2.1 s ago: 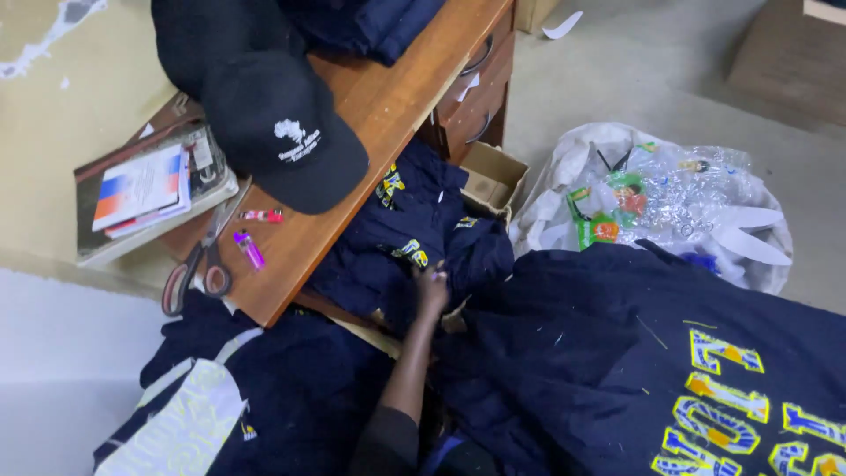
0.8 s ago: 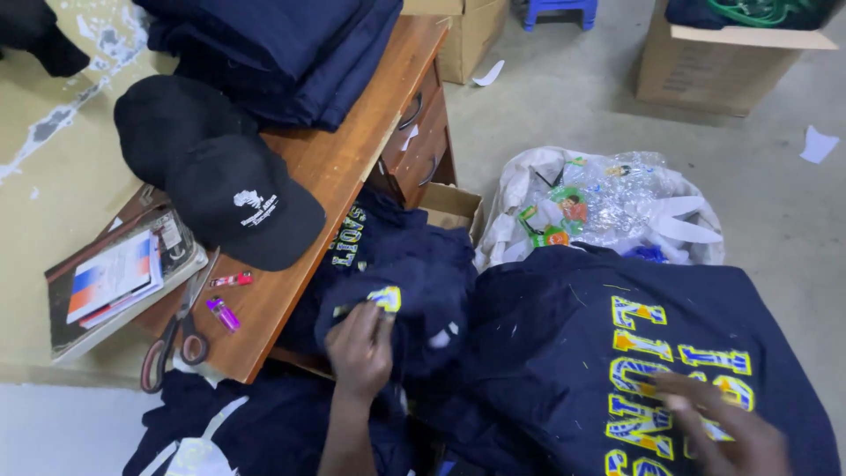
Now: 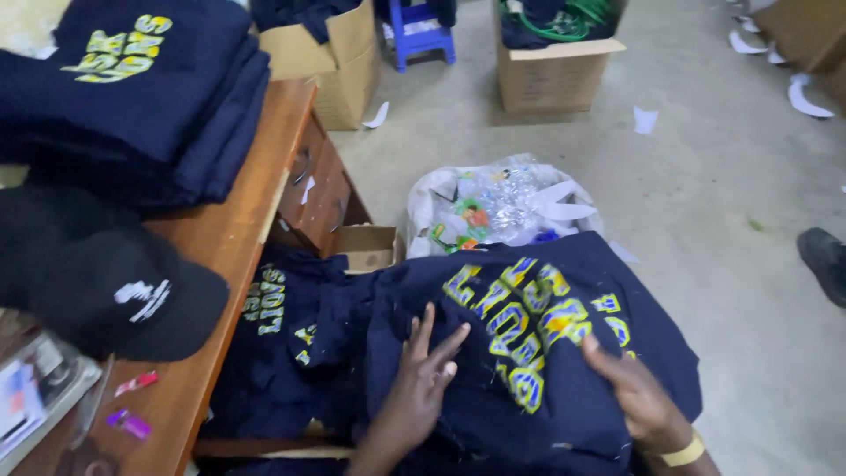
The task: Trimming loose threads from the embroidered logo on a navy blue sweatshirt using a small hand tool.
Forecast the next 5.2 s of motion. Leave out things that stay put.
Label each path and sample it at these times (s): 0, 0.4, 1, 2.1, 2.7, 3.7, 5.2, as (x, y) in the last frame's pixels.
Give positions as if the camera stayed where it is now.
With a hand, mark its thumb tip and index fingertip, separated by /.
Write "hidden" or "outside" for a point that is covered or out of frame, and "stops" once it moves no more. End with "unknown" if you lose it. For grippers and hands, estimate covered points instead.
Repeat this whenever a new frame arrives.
navy sweatshirt with ISK LIONS logo: (509, 346) (504, 357) (544, 343) (538, 349) (543, 357) (536, 348) (533, 341)
small purple thread snips: hidden (389, 391) hidden (445, 414) (445, 423) (448, 343) (511, 399)
left hand: (450, 362)/(461, 329) (392, 346)/(413, 321) (493, 401)/(520, 367) (466, 395)/(466, 392) (460, 400)/(474, 390) (469, 360)/(443, 325) (514, 410)/(504, 397)
right hand: (593, 354)/(567, 339) (632, 424)/(610, 374) (625, 384)/(619, 354) (607, 393)/(588, 387) (599, 429)/(592, 370) (575, 397)/(569, 380) (584, 406)/(574, 383)

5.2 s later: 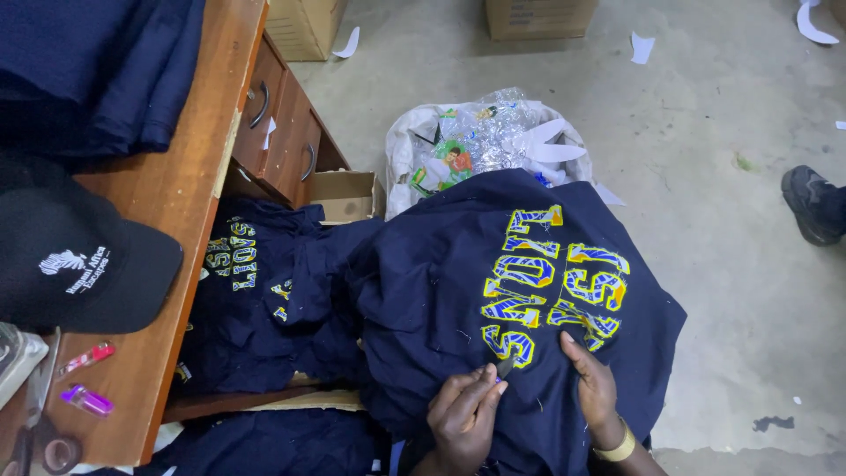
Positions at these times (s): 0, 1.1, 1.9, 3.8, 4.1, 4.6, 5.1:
navy sweatshirt with ISK LIONS logo: (522, 301) (523, 302) (523, 310) (540, 290) (512, 298) (530, 310) (523, 310)
small purple thread snips: (500, 372) (485, 376) (492, 367) (530, 356) (498, 345) (553, 420) (498, 389)
left hand: (503, 383)/(492, 371) (490, 378)/(492, 361) (486, 374)/(499, 366) (527, 365)/(528, 335) (506, 355)/(508, 323) (555, 435)/(565, 415) (510, 394)/(502, 371)
right hand: (572, 361)/(563, 339) (573, 377)/(563, 356) (568, 389)/(563, 363) (541, 337)/(526, 313) (555, 340)/(546, 328) (578, 333)/(543, 329) (570, 373)/(560, 346)

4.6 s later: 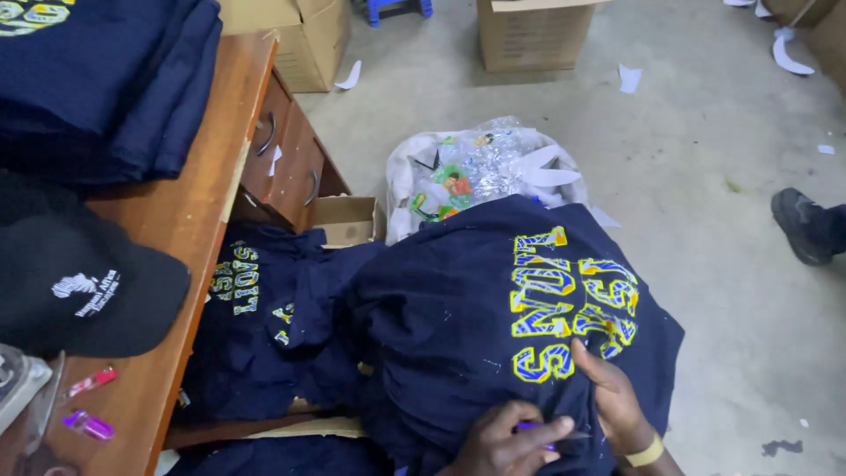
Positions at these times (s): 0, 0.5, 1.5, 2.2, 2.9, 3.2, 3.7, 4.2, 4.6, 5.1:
small purple thread snips: (550, 430) (496, 398) (486, 386) (482, 392) (481, 389) (486, 385) (491, 396) (485, 389) (488, 393) (477, 392)
left hand: (553, 445)/(562, 423) (507, 403)/(499, 381) (490, 388)/(498, 380) (494, 399)/(491, 378) (489, 392)/(493, 381) (488, 400)/(479, 374) (500, 404)/(479, 382) (495, 398)/(474, 382) (497, 398)/(478, 383) (484, 397)/(481, 377)
right hand: (572, 345)/(539, 343) (567, 387)/(557, 360) (566, 393)/(554, 368) (570, 371)/(553, 362) (570, 376)/(553, 363) (573, 381)/(553, 365) (566, 392)/(518, 372) (561, 393)/(509, 378) (562, 395)/(511, 379) (569, 414)/(523, 369)

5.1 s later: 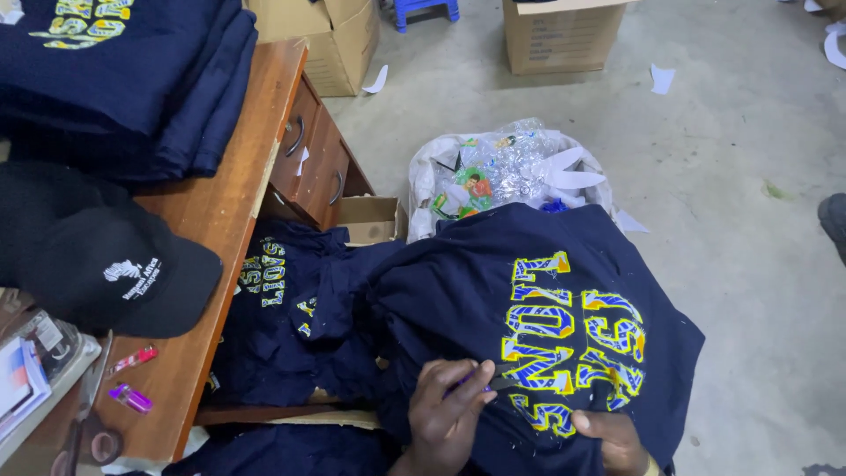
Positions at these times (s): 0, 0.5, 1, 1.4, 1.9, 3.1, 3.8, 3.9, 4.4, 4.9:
small purple thread snips: (484, 383) (484, 384) (485, 382) (485, 383) (481, 386) (496, 384) (508, 387) (507, 387) (527, 399) (529, 397)
left hand: (491, 389)/(488, 368) (491, 392)/(491, 370) (488, 386)/(492, 376) (489, 388)/(491, 376) (496, 398)/(494, 378) (507, 389)/(509, 374) (517, 397)/(516, 380) (515, 393)/(516, 380) (530, 406)/(533, 391) (532, 405)/(539, 393)
right hand: (575, 409)/(531, 365) (579, 412)/(539, 368) (577, 413)/(547, 374) (577, 420)/(544, 373) (577, 423)/(554, 374) (567, 419)/(557, 376) (570, 412)/(552, 365) (568, 411)/(564, 360) (570, 410)/(553, 365) (574, 412)/(581, 353)

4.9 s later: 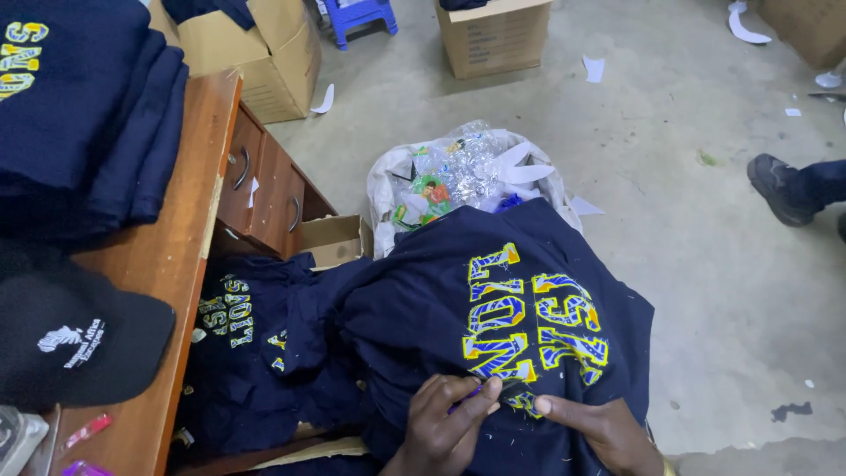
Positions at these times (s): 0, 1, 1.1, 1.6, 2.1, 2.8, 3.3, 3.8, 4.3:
small purple thread snips: (489, 389) (501, 408) (498, 403) (499, 400) (501, 397) (499, 400) (480, 395) (476, 378) (491, 381)
left hand: (494, 397)/(495, 384) (513, 404)/(493, 386) (510, 402)/(492, 386) (508, 405)/(490, 388) (508, 407)/(492, 391) (506, 405)/(491, 392) (486, 396)/(485, 384) (479, 381)/(484, 373) (498, 385)/(484, 357)
right hand: (533, 396)/(536, 339) (519, 379)/(524, 348) (516, 383)/(522, 353) (513, 381)/(524, 356) (515, 378)/(521, 352) (517, 376)/(526, 347) (560, 384)/(550, 362) (558, 385)/(544, 358) (515, 391)/(516, 346)

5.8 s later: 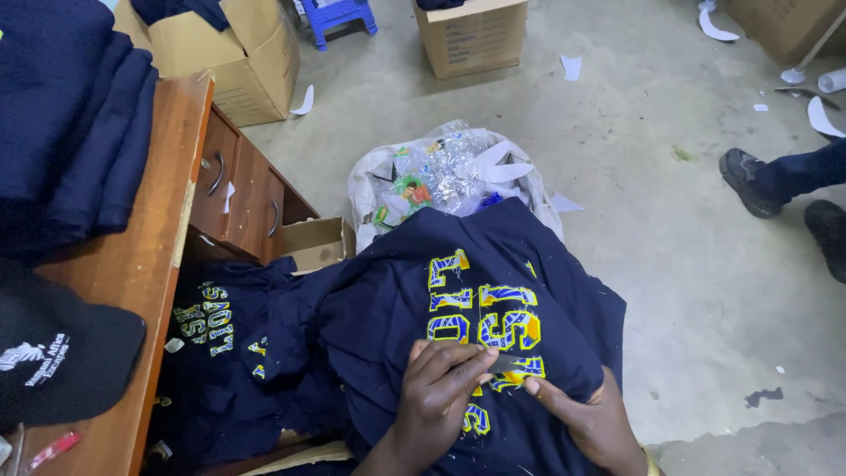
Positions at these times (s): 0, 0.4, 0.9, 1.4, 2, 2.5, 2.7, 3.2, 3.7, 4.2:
small purple thread snips: (500, 362) (499, 362) (499, 363) (501, 362) (491, 365) (491, 362) (492, 360) (477, 368) stops
left hand: (482, 369)/(496, 352) (483, 369)/(494, 351) (476, 367)/(494, 354) (487, 366)/(496, 352) (481, 371)/(482, 350) (475, 366)/(487, 354) (467, 362)/(486, 354) (472, 376)/(474, 354) (477, 370)/(482, 356) (471, 376)/(481, 365)
right hand: (524, 380)/(522, 346) (527, 379)/(525, 346) (529, 379)/(527, 348) (525, 378)/(522, 334) (534, 373)/(535, 330) (542, 369)/(544, 332) (547, 369)/(549, 334) (559, 373)/(550, 343) (561, 377)/(551, 342) (567, 362)/(555, 333)

